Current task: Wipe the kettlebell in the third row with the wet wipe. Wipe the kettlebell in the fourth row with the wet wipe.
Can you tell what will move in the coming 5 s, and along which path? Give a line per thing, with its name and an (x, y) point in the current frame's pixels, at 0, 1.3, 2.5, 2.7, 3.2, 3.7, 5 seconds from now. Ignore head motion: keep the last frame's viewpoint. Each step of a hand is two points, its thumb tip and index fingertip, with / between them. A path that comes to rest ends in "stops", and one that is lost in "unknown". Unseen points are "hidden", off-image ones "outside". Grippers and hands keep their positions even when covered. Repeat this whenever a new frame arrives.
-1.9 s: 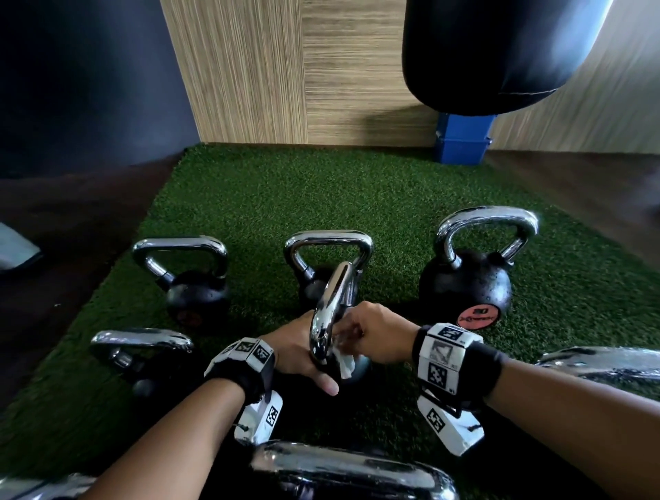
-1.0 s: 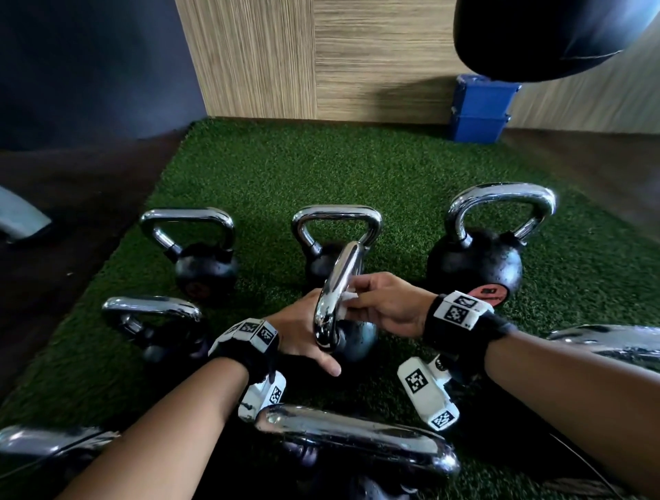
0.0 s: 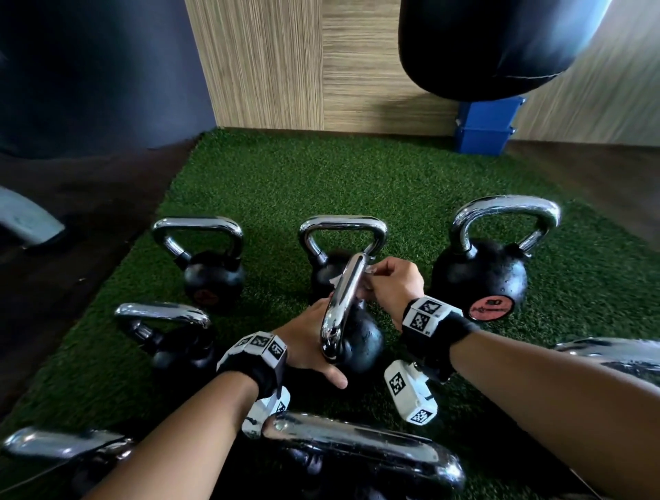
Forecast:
white wet wipe: (365, 272) (390, 303) (399, 360) (398, 390) (409, 450) (368, 466) (437, 496)
medium black kettlebell with chrome handle: (357, 467) (357, 467) (357, 467) (356, 484) (362, 484) (357, 481) (356, 472)
left hand: (345, 382)/(358, 307) (312, 335)/(331, 292) (276, 480)/(311, 423) outside/(321, 453) outside/(346, 438) outside/(344, 434) outside/(332, 425)
right hand: (358, 279)/(365, 276) (386, 279)/(389, 277) (385, 353)/(373, 332) (390, 389)/(392, 352) (412, 440)/(405, 420) (369, 442)/(354, 426) (443, 487)/(435, 487)

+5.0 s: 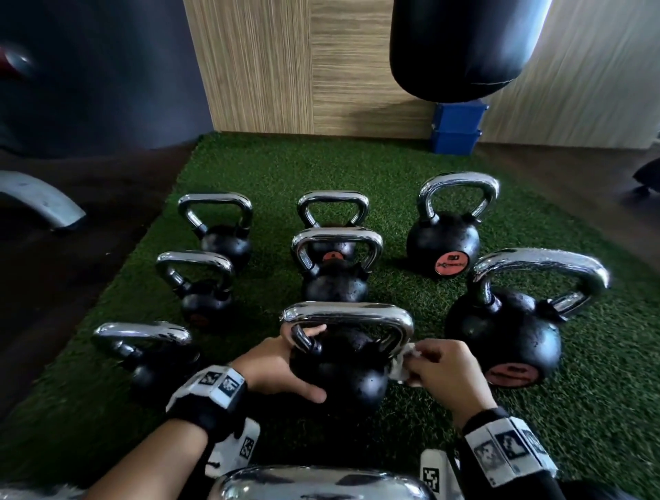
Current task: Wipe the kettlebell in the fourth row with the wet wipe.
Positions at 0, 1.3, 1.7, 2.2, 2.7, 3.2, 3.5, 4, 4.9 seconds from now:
white wet wipe: (401, 363) (347, 321) (325, 322) (291, 320) (291, 360) (305, 344) (332, 319) (330, 325) (325, 339)
left hand: (320, 401)/(328, 331) (345, 296)/(353, 288) (323, 299)/(327, 290) (287, 312)/(292, 300) (286, 360)/(292, 341) (308, 332)/(306, 333) (336, 306)/(332, 301) (342, 296)/(346, 294) (327, 334)/(321, 322)
right hand: (406, 358)/(400, 357) (382, 377)/(388, 344) (368, 361)/(377, 354) (369, 362)/(377, 356) (367, 364)/(376, 340) (386, 389)/(388, 371) (363, 396)/(353, 393) (338, 352)/(359, 318) (339, 353)/(360, 319)

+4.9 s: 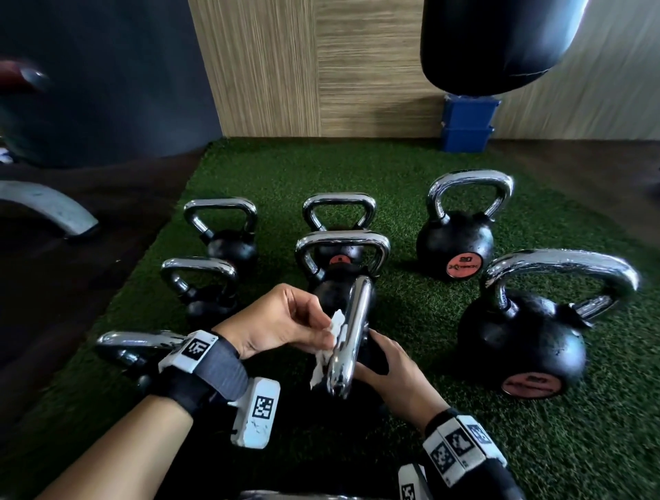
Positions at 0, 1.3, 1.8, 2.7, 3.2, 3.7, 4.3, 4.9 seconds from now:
white wet wipe: (328, 348) (327, 298) (381, 292) (369, 287) (357, 303) (345, 335) (349, 380) (353, 349)
left hand: (329, 343)/(323, 331) (327, 292)/(318, 286) (329, 317)/(342, 291) (347, 420)/(353, 325) (345, 405)/(360, 338) (334, 395)/(348, 353) (339, 418)/(365, 347) (333, 421)/(364, 342)
right hand: (345, 361)/(368, 326) (332, 314)/(331, 277) (378, 297)/(384, 292) (377, 291)/(370, 274) (360, 303)/(352, 291) (345, 345)/(354, 330) (342, 370)/(336, 368) (332, 374)/(322, 369)

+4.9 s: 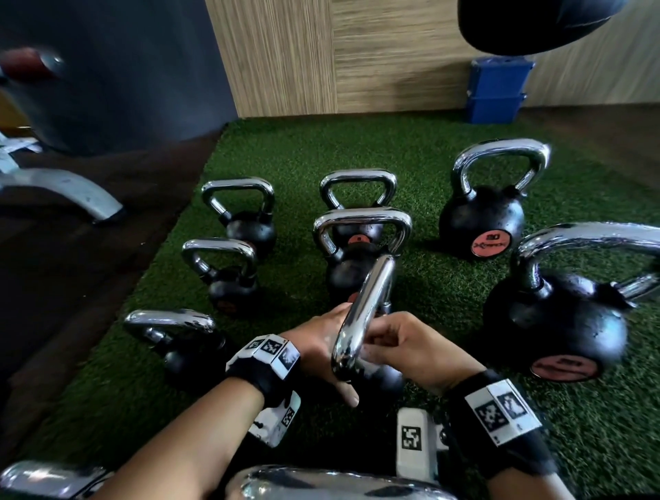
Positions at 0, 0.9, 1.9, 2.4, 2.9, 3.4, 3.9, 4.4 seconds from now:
white wet wipe: (375, 329) (381, 287) hidden hidden (416, 325) (370, 417) outside outside
medium black kettlebell with chrome handle: (366, 345) (369, 343) (369, 336) (370, 339) (362, 344) (364, 330) stops
large black kettlebell with chrome handle: (338, 486) (338, 486) (338, 486) (338, 486) (338, 486) (338, 486) outside outside
left hand: (355, 399)/(385, 322) (361, 407)/(374, 299) (341, 313)/(356, 305) (352, 349)/(340, 320) (314, 315)/(342, 269) (248, 404)/(301, 382) outside/(333, 499) (336, 499)/(324, 469)
right hand: (353, 354)/(343, 348) (363, 305)/(389, 290) (379, 297)/(387, 299) (393, 290)/(379, 267) (418, 317)/(413, 304) (368, 410)/(343, 396) outside/(341, 467) outside

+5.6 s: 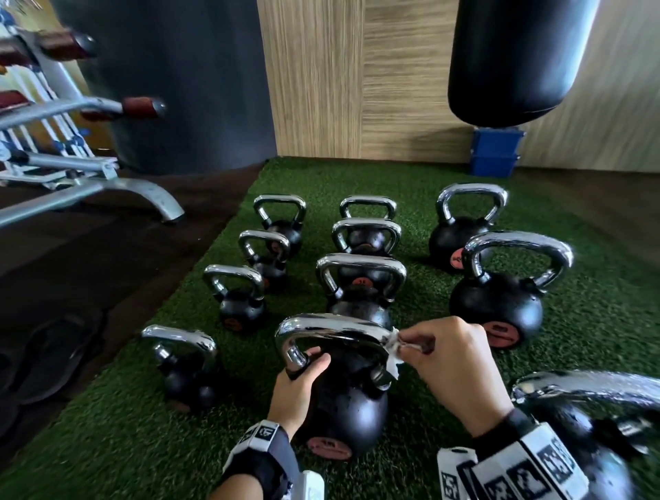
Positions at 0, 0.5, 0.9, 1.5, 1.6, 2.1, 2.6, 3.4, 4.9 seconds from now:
white wet wipe: (393, 353) (397, 379) (392, 406) (345, 365) (330, 342) (330, 328) (280, 335) (302, 341) (336, 298)
left hand: (325, 359)/(324, 350) (327, 356)/(322, 351) (320, 372)/(296, 400) (330, 360)/(339, 342) (316, 343)/(319, 323) (317, 316)/(337, 301) (266, 335)/(274, 315) (311, 339)/(302, 325) (334, 297)/(332, 291)
right hand: (395, 352)/(394, 340) (399, 388)/(400, 371) (401, 416)/(395, 404) (347, 377)/(361, 333) (361, 388)/(369, 313) (356, 381)/(364, 370) (357, 382)/(365, 371) (388, 425)/(382, 416) (337, 383)/(353, 347)

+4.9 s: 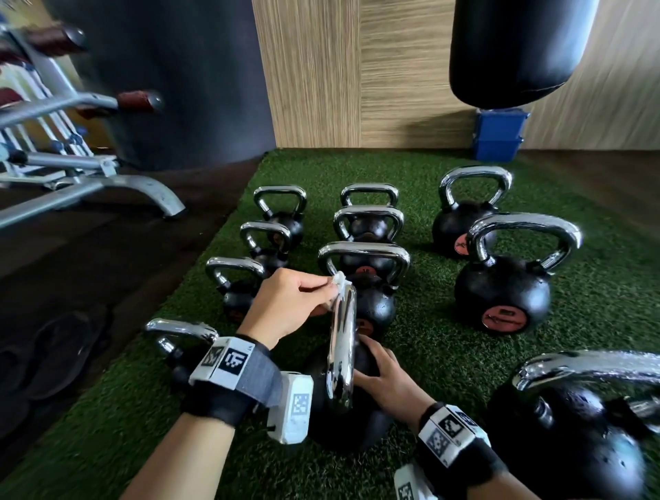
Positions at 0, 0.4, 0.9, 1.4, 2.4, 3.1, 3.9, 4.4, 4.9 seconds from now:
white wet wipe: (338, 286) (328, 324) (320, 396) (317, 404) (389, 354) (365, 327) (353, 305) (326, 361) (327, 400)
large black kettlebell with chrome handle: (345, 373) (345, 373) (345, 375) (345, 376) (344, 377) (342, 369) (344, 369) (336, 369) (338, 362)
left hand: (336, 284)/(334, 278) (331, 319)/(336, 319) (320, 400)/(331, 379) (318, 410)/(323, 396) (340, 454)/(322, 350) (348, 401)/(327, 350) (349, 396)/(329, 346) (344, 396)/(331, 350) (331, 410)/(313, 367)
right hand: (342, 370)/(357, 335) (339, 371)/(357, 336) (342, 371)/(357, 336) (353, 368)/(366, 338) (388, 367)/(392, 348) (363, 326)/(370, 326) (356, 306)/(361, 295) (327, 369)/(337, 357) (325, 406)/(328, 399)

